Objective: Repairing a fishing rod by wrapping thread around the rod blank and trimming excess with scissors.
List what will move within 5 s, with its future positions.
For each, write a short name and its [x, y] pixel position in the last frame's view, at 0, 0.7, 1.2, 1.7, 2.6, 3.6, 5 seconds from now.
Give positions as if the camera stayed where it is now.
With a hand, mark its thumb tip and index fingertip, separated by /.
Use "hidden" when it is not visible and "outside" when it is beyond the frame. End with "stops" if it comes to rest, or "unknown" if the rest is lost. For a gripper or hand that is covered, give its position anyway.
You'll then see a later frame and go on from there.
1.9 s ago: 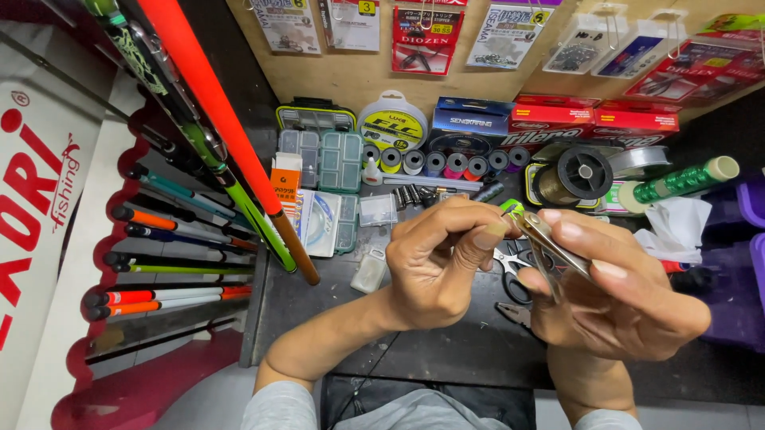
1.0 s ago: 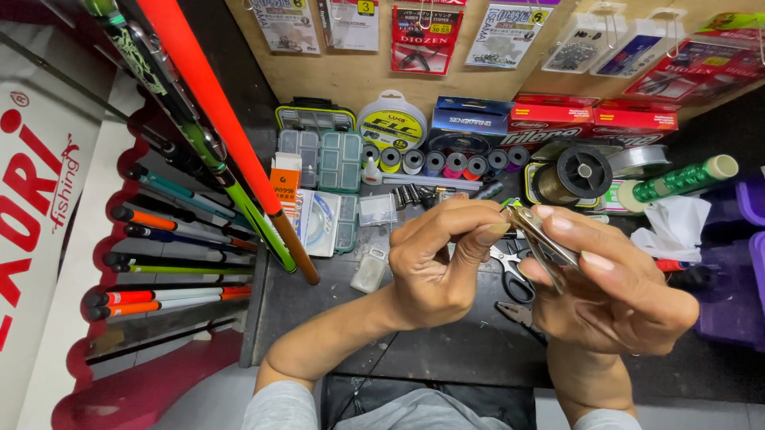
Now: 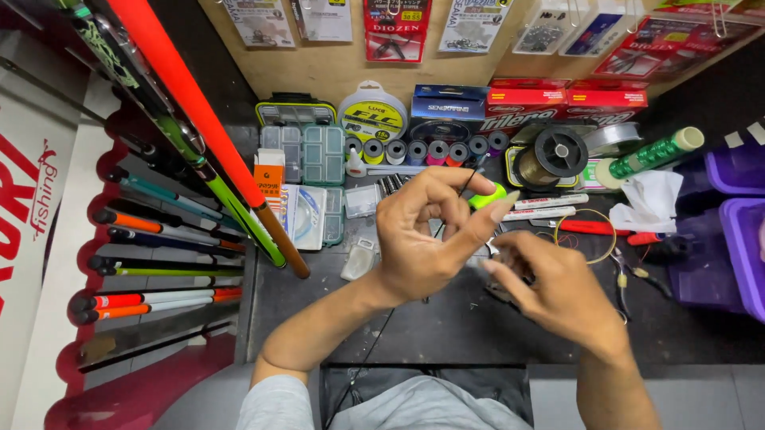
black telescopic fishing rod with green wraps: [382, 328] [392, 335] [385, 356] [368, 386] [340, 395] [333, 402] [373, 423]
silver nail clipper: [494, 251] [485, 280] [480, 298] stops
left hand: [499, 206]/[457, 228] [490, 194]/[482, 139] [486, 222]/[467, 156] [327, 414]/[335, 395] outside outside outside
right hand: [490, 270]/[497, 252] [425, 319]/[421, 297] [412, 303]/[410, 306] [411, 305]/[406, 305] [386, 328]/[386, 326] [382, 328]/[383, 329] [441, 302]/[426, 284]

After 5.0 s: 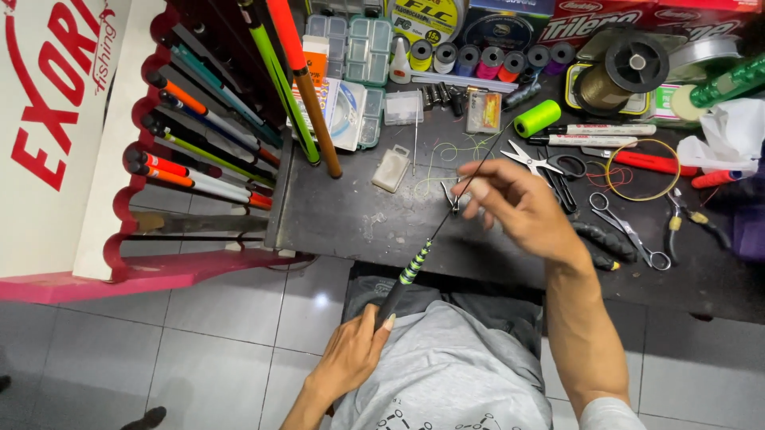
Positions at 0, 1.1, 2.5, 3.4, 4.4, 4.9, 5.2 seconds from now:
black telescopic fishing rod with green wraps: [388, 305] [424, 277] [450, 269] [459, 275] [463, 280] [460, 281] [453, 275]
left hand: [389, 323]/[379, 331] [444, 268]/[441, 282] [457, 268]/[474, 274] [456, 278]/[479, 289] [463, 283]/[487, 292] [462, 282]/[484, 293] [458, 273]/[476, 277]
right hand: [473, 187]/[459, 172] [514, 165]/[492, 161] [539, 170]/[516, 172] [565, 179]/[534, 181] [582, 180]/[541, 187] [576, 172]/[544, 183] [573, 167]/[528, 169]

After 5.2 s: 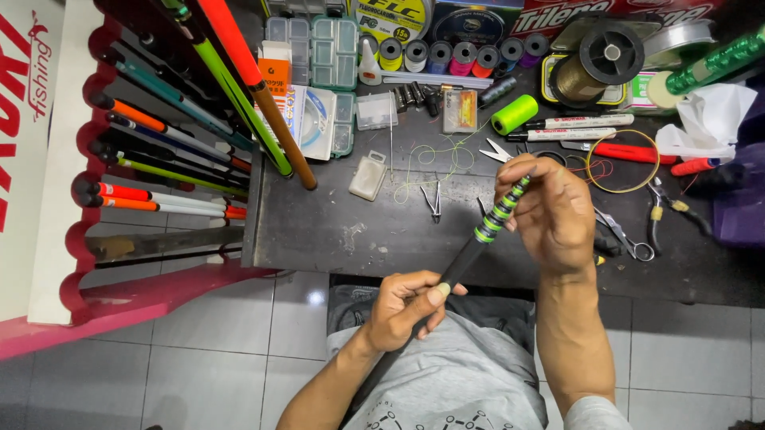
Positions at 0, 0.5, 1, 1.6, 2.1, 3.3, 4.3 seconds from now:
black telescopic fishing rod with green wraps: [436, 295] [409, 269] [420, 274] [429, 251] [463, 222] [418, 165] [422, 194]
long thin metal needle: [391, 140] [391, 140] [391, 140] [391, 140] [384, 132] [483, 114] hidden
left hand: [442, 292]/[461, 292] [420, 230]/[445, 239] [430, 236]/[455, 247] [455, 207]/[475, 222] [502, 166]/[518, 179] [458, 127]/[454, 103] [464, 132]/[472, 122]
right hand: [553, 177]/[508, 178] [487, 191]/[457, 198] [460, 209]/[452, 190] [524, 148]/[475, 150] [389, 138]/[405, 144] [500, 135]/[498, 134] [467, 102]/[470, 102]

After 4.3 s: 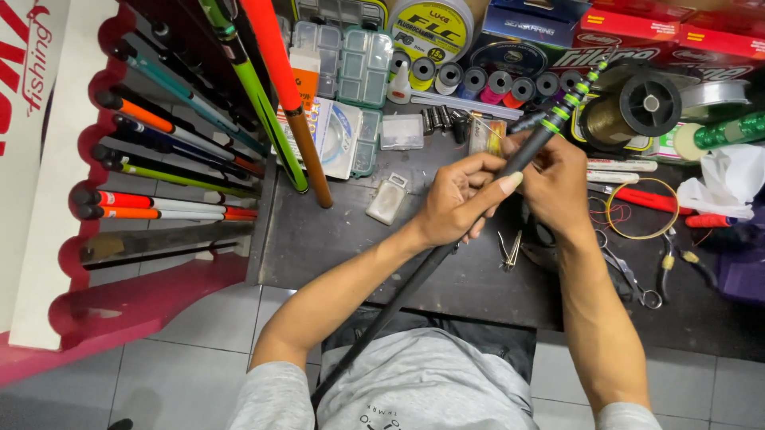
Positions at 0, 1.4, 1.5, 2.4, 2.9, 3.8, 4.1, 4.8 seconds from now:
black telescopic fishing rod with green wraps: [454, 239] [453, 235] [453, 234] [448, 232] [458, 231] [455, 233] [452, 233] [474, 239]
long thin metal needle: hidden [452, 147] [452, 145] [553, 152] [592, 158] [589, 158] [638, 158] [452, 143]
left hand: [508, 182]/[515, 171] [507, 173]/[517, 168] [506, 175]/[517, 168] [507, 170]/[510, 166] [515, 182]/[508, 177] [513, 180]/[508, 178] [512, 181]/[504, 179] [521, 213]/[519, 211]
right hand: [504, 142]/[506, 141] [476, 138]/[463, 133] [478, 136]/[465, 133] [539, 151]/[544, 147] [614, 176]/[616, 178] [609, 173]/[613, 176] [655, 169]/[652, 174] [463, 146]/[463, 138]

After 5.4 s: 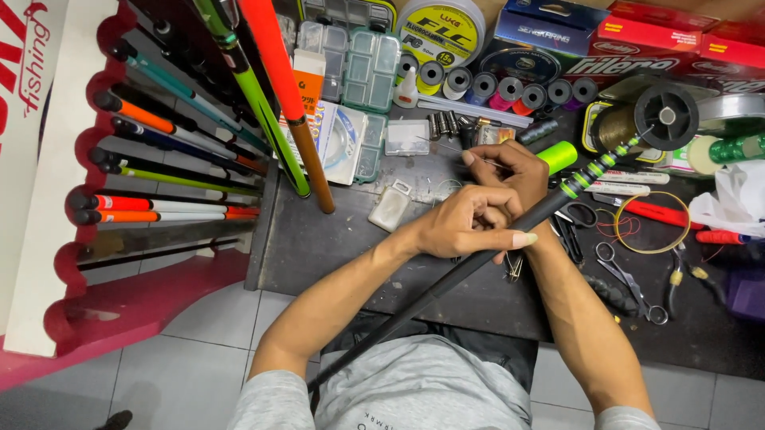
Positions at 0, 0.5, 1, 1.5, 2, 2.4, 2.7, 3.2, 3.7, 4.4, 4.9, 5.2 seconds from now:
black telescopic fishing rod with green wraps: [480, 257] [482, 256] [477, 260] [474, 266] [471, 271] [471, 272] [470, 273] [470, 275] [480, 270] [477, 269] [473, 274] [471, 276]
long thin metal needle: [459, 153] [461, 154] [502, 154] [638, 249] [611, 239] [612, 240] [611, 241] [565, 170] [466, 152] [483, 156] [644, 246] [622, 265]
left hand: [528, 240]/[523, 234] [525, 238]/[520, 231] [524, 245]/[519, 237] [525, 244]/[507, 244] [528, 244]/[511, 249] [527, 245]/[513, 249] [525, 246]/[514, 249] [521, 253]/[522, 250] [523, 257]/[523, 254] [517, 253]/[520, 252] [519, 258]/[514, 259] [518, 258]/[515, 257]
right hand: [469, 154]/[470, 150] [469, 155]/[471, 150] [515, 161]/[521, 154] [652, 258]/[657, 258] [629, 253]/[633, 253] [633, 254]/[636, 254] [630, 254]/[633, 255] [573, 180]/[575, 183] [470, 155]/[472, 151] [487, 158]/[490, 156] [657, 253]/[656, 259] [637, 276]/[642, 276]

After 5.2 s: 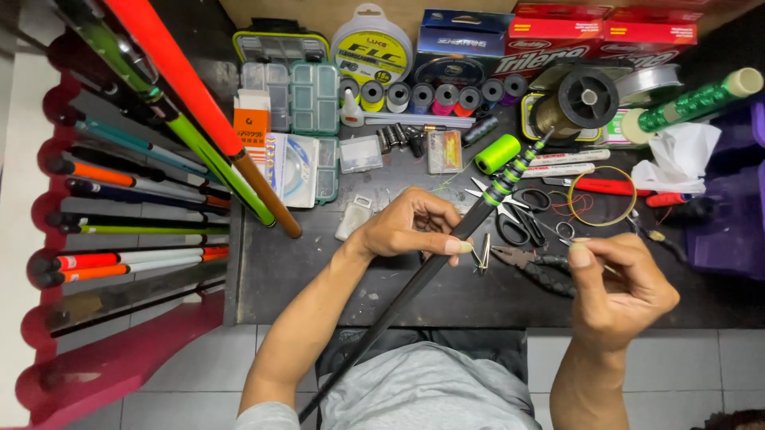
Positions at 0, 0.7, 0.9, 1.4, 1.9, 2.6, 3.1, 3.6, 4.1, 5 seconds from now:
long thin metal needle: [564, 240] [556, 232] [554, 233] [587, 225] [463, 147] [411, 165] [419, 162] [547, 213] [538, 244] [553, 216]
left hand: [462, 249]/[463, 249] [464, 245]/[459, 254] [463, 245]/[462, 253] [463, 247]/[454, 256] [464, 263]/[463, 246] [468, 258]/[462, 243] [463, 257]/[458, 238] [458, 258]/[450, 241] [458, 260]/[446, 241] [458, 261]/[443, 241]
right hand: [578, 248]/[584, 247] [572, 240]/[575, 241] [568, 240]/[574, 240] [602, 232]/[603, 236] [476, 154]/[485, 150] [417, 165]/[417, 162] [424, 163]/[425, 162] [558, 214]/[556, 219] [548, 254]/[557, 251] [564, 214]/[563, 220]

